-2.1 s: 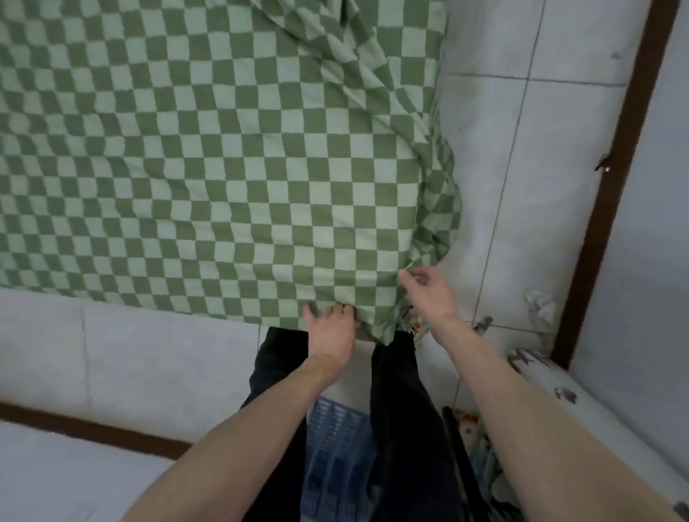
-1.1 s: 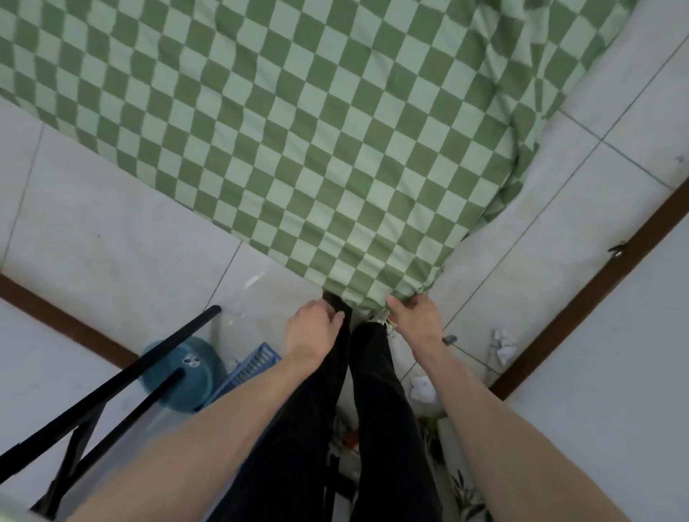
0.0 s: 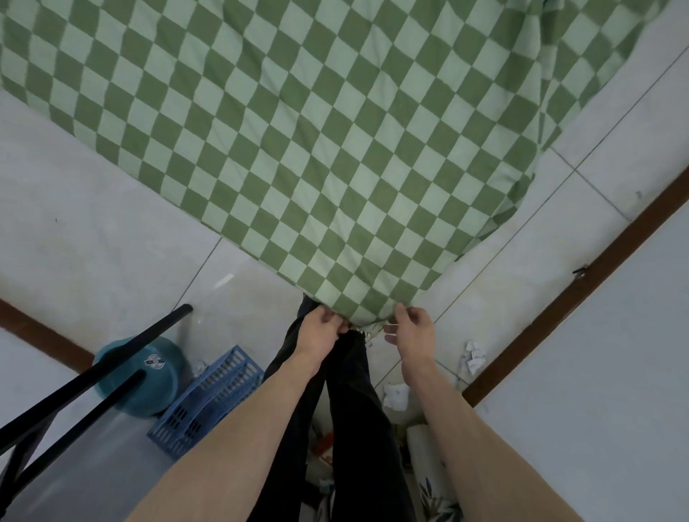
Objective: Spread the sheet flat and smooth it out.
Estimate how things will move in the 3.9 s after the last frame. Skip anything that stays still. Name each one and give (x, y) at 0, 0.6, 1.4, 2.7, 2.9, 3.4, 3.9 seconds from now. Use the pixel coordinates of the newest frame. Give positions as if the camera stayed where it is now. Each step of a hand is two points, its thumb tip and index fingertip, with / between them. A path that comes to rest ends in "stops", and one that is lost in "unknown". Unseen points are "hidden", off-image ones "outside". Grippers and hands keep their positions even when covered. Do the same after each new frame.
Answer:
green checkered bed sheet: (323, 124) outside outside outside outside outside outside
left hand: (339, 315)/(346, 312) (425, 217)/(421, 203) (523, 115)/(468, 106) outside outside outside outside
right hand: (399, 304)/(397, 312) (569, 136)/(562, 154) outside outside outside outside outside

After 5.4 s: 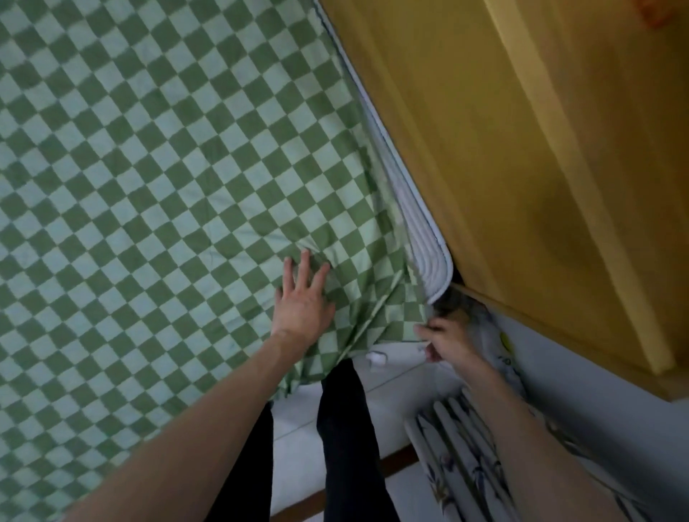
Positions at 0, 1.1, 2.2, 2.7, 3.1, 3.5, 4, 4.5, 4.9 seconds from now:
green checkered bed sheet: (183, 215) (203, 237) (41, 69) (55, 41) outside outside outside outside (90, 24)
left hand: (331, 300)/(323, 260) (324, 318)/(312, 279) (227, 126)/(210, 95) (236, 130)/(219, 95) (193, 23)/outside (200, 35)/outside (207, 48)/(198, 9) (208, 50)/(197, 3) (199, 29)/outside
right hand: (417, 326)/(420, 334) (430, 306)/(425, 304) (124, 60)/(126, 14) outside outside outside outside outside outside

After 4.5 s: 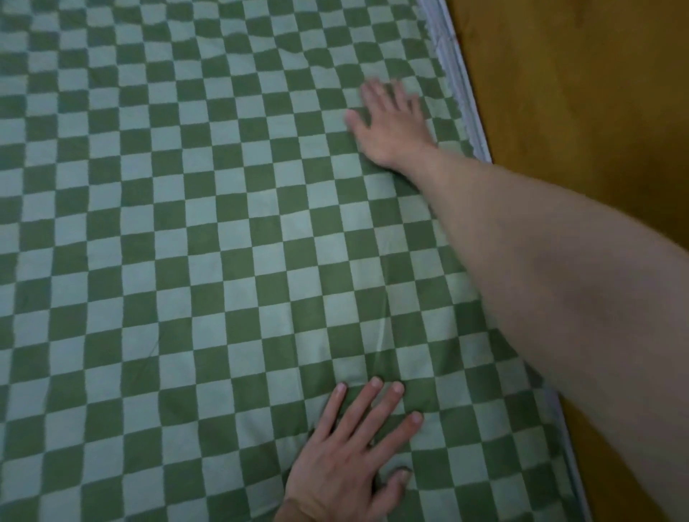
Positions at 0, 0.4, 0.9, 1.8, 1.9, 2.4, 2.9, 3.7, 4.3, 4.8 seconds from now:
green checkered bed sheet: (248, 258) (259, 367) outside outside outside outside outside outside outside hidden
left hand: (397, 469)/(411, 409) (402, 451)/(412, 395) (415, 477)/(419, 410) outside outside outside unknown
right hand: (346, 114)/(367, 85) (315, 173)/(337, 148) (472, 359)/(461, 347) outside outside outside outside outside outside unknown

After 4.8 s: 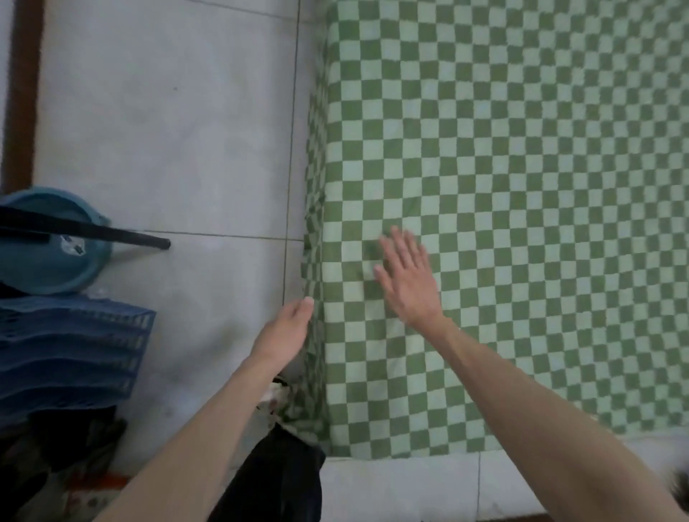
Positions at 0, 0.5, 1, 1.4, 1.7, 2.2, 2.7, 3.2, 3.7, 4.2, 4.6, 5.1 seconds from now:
green checkered bed sheet: (506, 226) (505, 90) (494, 16) outside outside outside outside outside outside outside outside outside
left hand: (309, 294)/(310, 299) (326, 139)/(342, 174) outside outside outside outside outside outside outside outside outside outside
right hand: (378, 262)/(386, 234) (406, 140)/(439, 137) (493, 63)/(515, 82) outside outside outside outside outside outside outside outside outside

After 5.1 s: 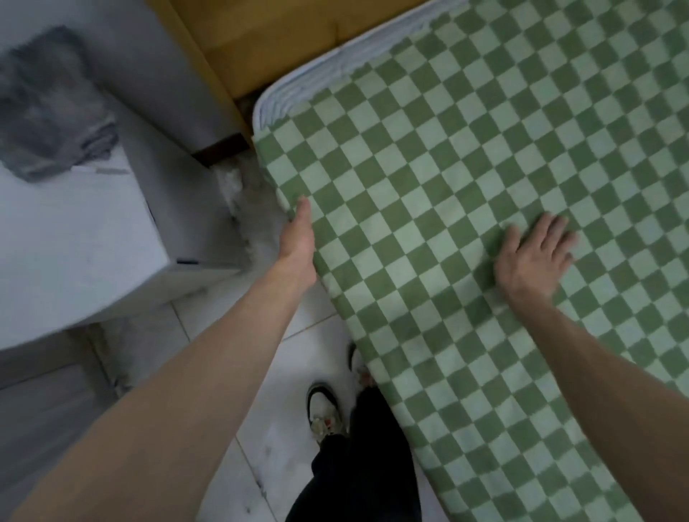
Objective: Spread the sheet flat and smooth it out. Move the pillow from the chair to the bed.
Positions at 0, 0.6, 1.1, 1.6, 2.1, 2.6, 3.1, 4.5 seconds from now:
green checkered bed sheet: (495, 237) (438, 188) outside stops
left hand: (307, 195)/(320, 211) (268, 119)/(286, 165) (246, 164)/(255, 189) outside outside outside unknown
right hand: (519, 223)/(554, 217) (471, 83)/(508, 80) (297, 248)/(299, 219) outside outside outside unknown

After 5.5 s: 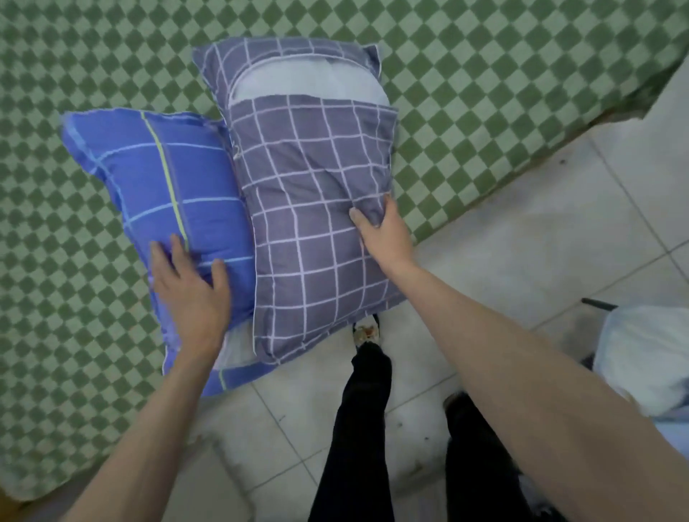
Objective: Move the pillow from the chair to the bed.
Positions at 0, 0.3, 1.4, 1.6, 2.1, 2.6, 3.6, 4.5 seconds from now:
blue plaid pillow: (183, 231) (192, 304) (192, 304) (192, 304) (192, 304) (192, 304) (295, 270) (609, 332)
gray-purple grid pillow: (314, 205) (323, 228) (323, 228) (323, 228) (323, 228) (323, 228) (449, 275) outside
light blue blanket: (646, 366) (646, 366) outside outside hidden outside outside hidden
left hand: (217, 262)/(174, 244) (514, 343)/(501, 321) outside outside unknown
right hand: (352, 209)/(379, 197) (538, 310)/(542, 304) outside outside unknown

